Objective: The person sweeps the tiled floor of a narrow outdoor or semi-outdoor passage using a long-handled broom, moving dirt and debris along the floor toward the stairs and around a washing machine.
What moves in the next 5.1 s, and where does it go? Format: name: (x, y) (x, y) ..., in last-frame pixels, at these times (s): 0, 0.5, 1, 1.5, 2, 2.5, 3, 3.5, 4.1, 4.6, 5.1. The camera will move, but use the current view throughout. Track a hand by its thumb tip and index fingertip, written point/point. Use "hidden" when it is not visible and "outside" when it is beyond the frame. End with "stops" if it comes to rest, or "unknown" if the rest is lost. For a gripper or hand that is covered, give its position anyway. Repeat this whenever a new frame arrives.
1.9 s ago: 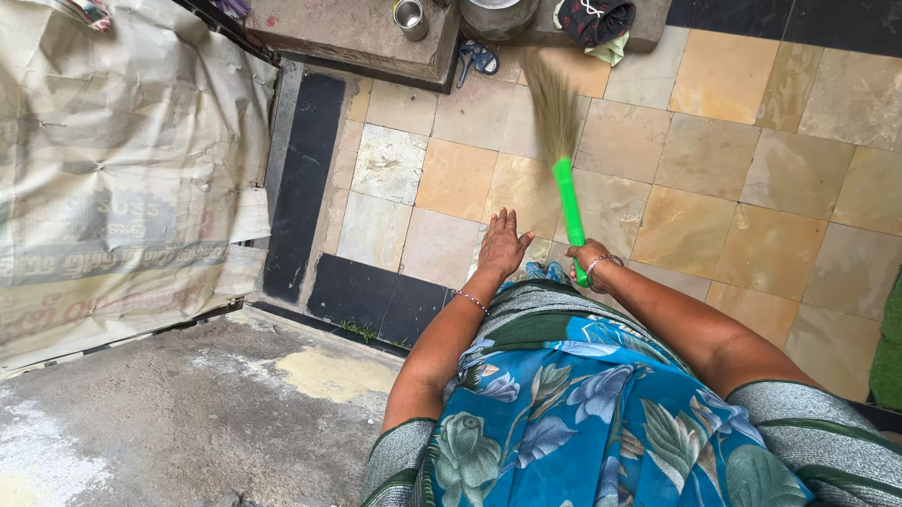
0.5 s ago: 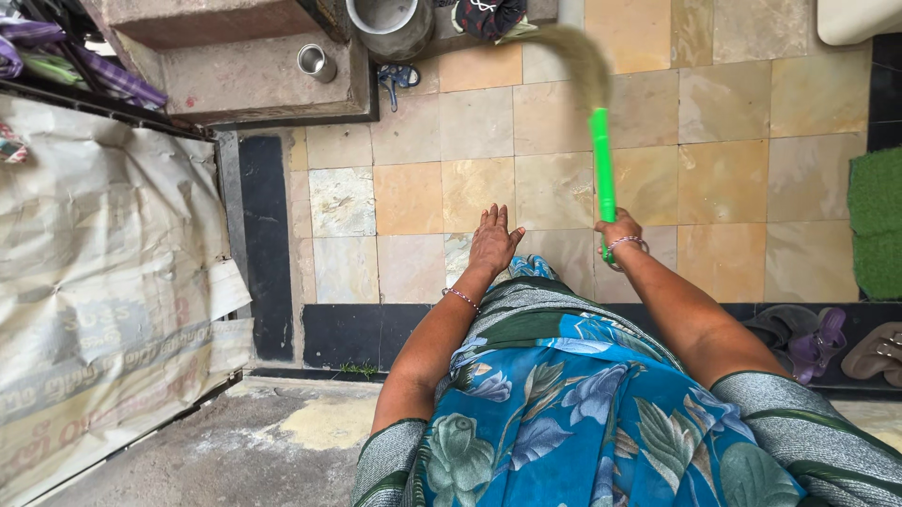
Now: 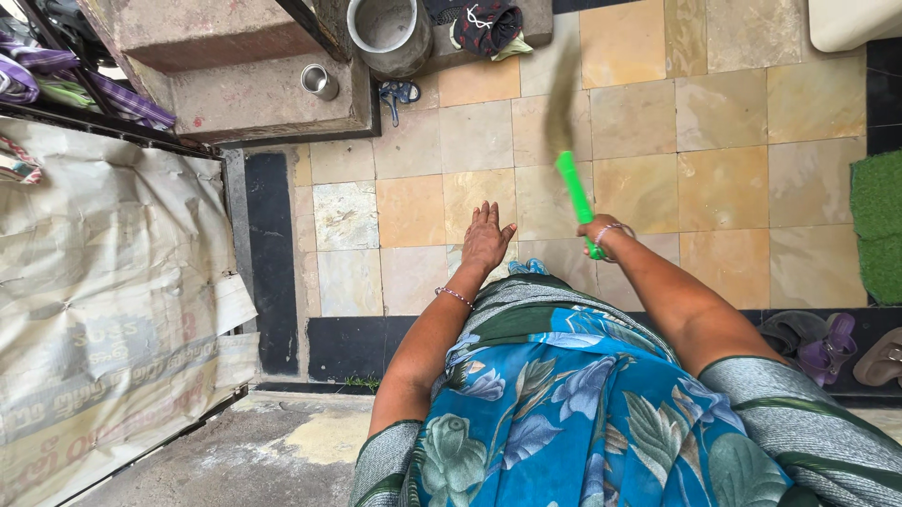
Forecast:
grass broom with green handle: (565, 162) (450, 185) (416, 244) (437, 202) (498, 217) (674, 184) (580, 198) (717, 302) (564, 216) (634, 391) (573, 253)
left hand: (515, 225)/(492, 202) (472, 247)/(449, 229) (433, 272)/(413, 255) (423, 277)/(406, 260) (451, 267)/(435, 246) (484, 221)/(467, 195) (553, 207)/(545, 173) (559, 225)/(561, 193) (537, 253)/(543, 221) (532, 280)/(542, 250) (542, 291)/(553, 260)
right hand: (573, 231)/(580, 231) (535, 261)/(531, 233) (492, 288)/(486, 264) (508, 290)/(509, 260) (579, 292)/(579, 264) (637, 291)/(655, 283) (574, 277)/(582, 274) (625, 355)/(632, 354) (528, 321)/(543, 306) (556, 420)/(558, 422) (523, 373)/(546, 355)

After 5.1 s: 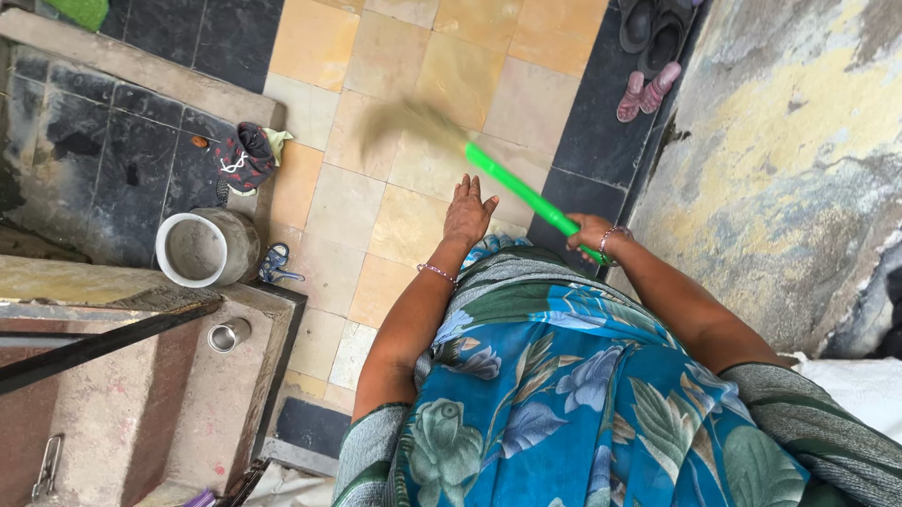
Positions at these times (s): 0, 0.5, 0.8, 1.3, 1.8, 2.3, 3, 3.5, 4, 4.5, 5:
grass broom with green handle: (475, 155) (645, 195) (527, 216) (605, 109) (513, 89) outside outside outside outside outside outside
left hand: (497, 198)/(473, 176) (512, 195)/(491, 174) (516, 191)/(497, 170) (517, 182)/(495, 161) (538, 118)/(514, 98) (549, 66)/(522, 51) (570, 56)/(546, 35) outside outside outside outside
right hand: (573, 248)/(565, 219) (662, 281)/(671, 280) (605, 273)/(606, 275) (624, 215)/(625, 195) (603, 165)/(593, 144) (656, 79)/(656, 53) (636, 81)/(638, 41) (630, 49)/(625, 49) (616, 62)/(629, 26) (595, 48)/(596, 48) outside

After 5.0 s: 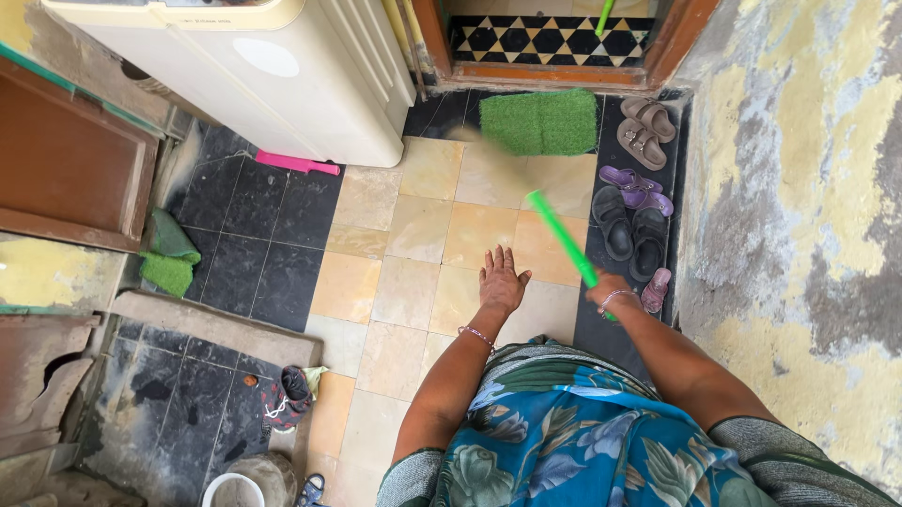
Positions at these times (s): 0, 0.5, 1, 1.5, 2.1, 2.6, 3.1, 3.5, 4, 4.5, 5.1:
grass broom with green handle: (537, 200) (551, 233) (506, 182) (423, 236) (482, 144) (430, 130) (388, 199) (409, 211) (351, 257) (375, 270) (359, 181)
left hand: (530, 272)/(506, 248) (537, 252)/(513, 232) (510, 257)/(488, 238) (457, 248)/(435, 232) (447, 220)/(423, 208) (437, 216)/(410, 214) (426, 228)/(399, 231) (416, 249)/(390, 255) (400, 271)/(375, 274) (382, 290)/(356, 291) (360, 271)/(333, 271)
right hand: (587, 298)/(590, 268) (589, 295)/(593, 291) (557, 253)/(557, 236) (502, 266)/(492, 250) (508, 192)/(514, 191) (481, 159)/(484, 150) (462, 198)/(448, 189) (472, 219)/(474, 214) (450, 247)/(432, 231) (448, 264)/(440, 255) (405, 217)/(411, 210)

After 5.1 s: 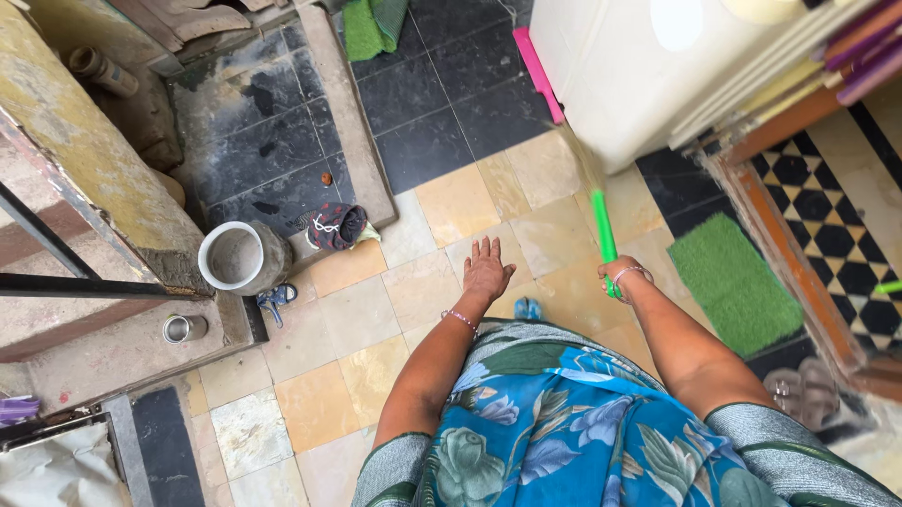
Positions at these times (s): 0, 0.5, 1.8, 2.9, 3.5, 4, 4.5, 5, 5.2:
grass broom with green handle: (598, 200) (525, 171) (488, 109) (494, 10) (456, 38) outside outside outside outside
left hand: (515, 267)/(495, 237) (525, 229)/(500, 205) (467, 164)/(449, 142) (482, 83)/(460, 70) (460, 57)/(439, 45) (445, 7)/outside outside outside outside
right hand: (592, 271)/(598, 268) (589, 237)/(583, 218) (552, 190)/(552, 167) (550, 88)/(553, 69) (515, 79)/(513, 75) (516, 27)/(524, 14) outside outside outside

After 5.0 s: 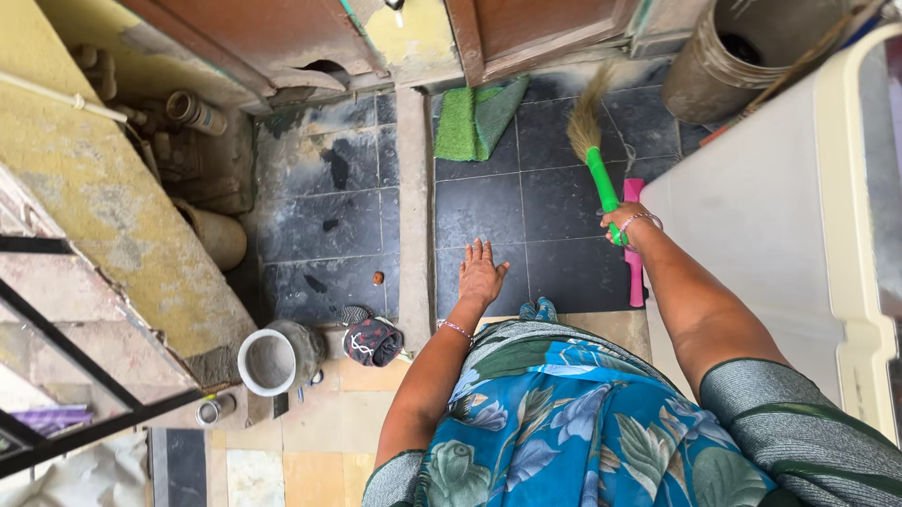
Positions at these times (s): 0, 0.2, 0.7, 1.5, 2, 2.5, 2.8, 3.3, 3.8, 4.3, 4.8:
grass broom with green handle: (593, 158) (564, 149) (529, 200) (478, 274) (471, 293) (467, 301) (468, 315) (444, 402) (475, 314) (576, 311) (570, 320)
left hand: (508, 264)/(485, 241) (506, 262)/(482, 243) (504, 270)/(480, 252) (475, 313)/(453, 293) (476, 341)/(457, 323) (466, 346)/(434, 336) (446, 373)/(423, 357) (454, 414)/(431, 403) (467, 402)/(450, 378) (507, 388)/(495, 360) (543, 396)/(525, 367)
right hand: (598, 222)/(603, 217) (590, 218)/(596, 205) (584, 256)/(579, 239) (567, 317)/(547, 288) (551, 342)/(537, 309) (547, 312)/(528, 292) (534, 304)/(517, 291) (500, 358)/(486, 351) (626, 345)/(598, 313) (642, 381)/(634, 356) (686, 399)/(670, 355)

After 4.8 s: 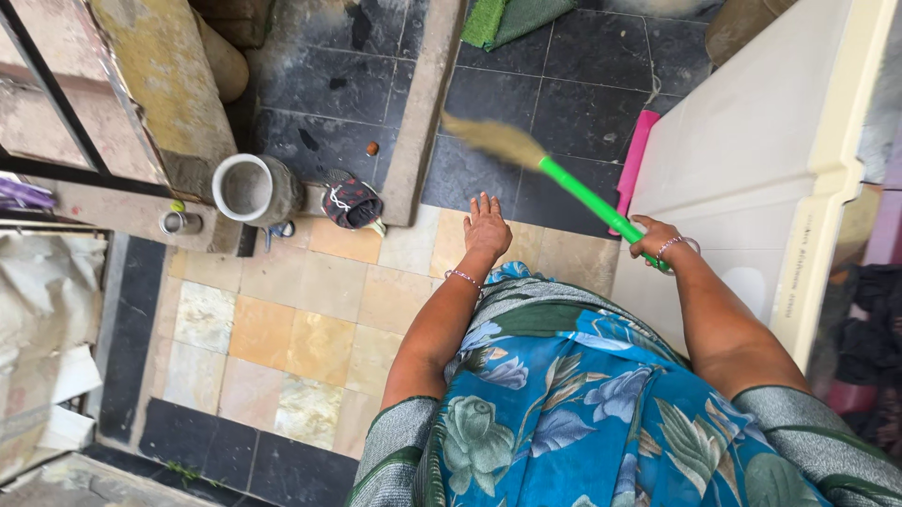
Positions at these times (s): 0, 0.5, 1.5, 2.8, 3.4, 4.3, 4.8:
grass broom with green handle: (548, 166) (575, 210) (553, 275) (501, 337) (544, 325) (551, 354) (429, 375)
left hand: (502, 224)/(492, 197) (518, 260)/(501, 232) (472, 344)/(449, 316) (511, 368)/(492, 337) (508, 384)/(484, 358) (475, 403)/(454, 377) (464, 422)/(448, 394)
right hand: (633, 256)/(632, 220) (644, 283)/(639, 271) (609, 348)/(610, 341) (610, 396)/(589, 363) (641, 398)/(630, 381) (640, 427)/(632, 411) (526, 424)/(520, 409)

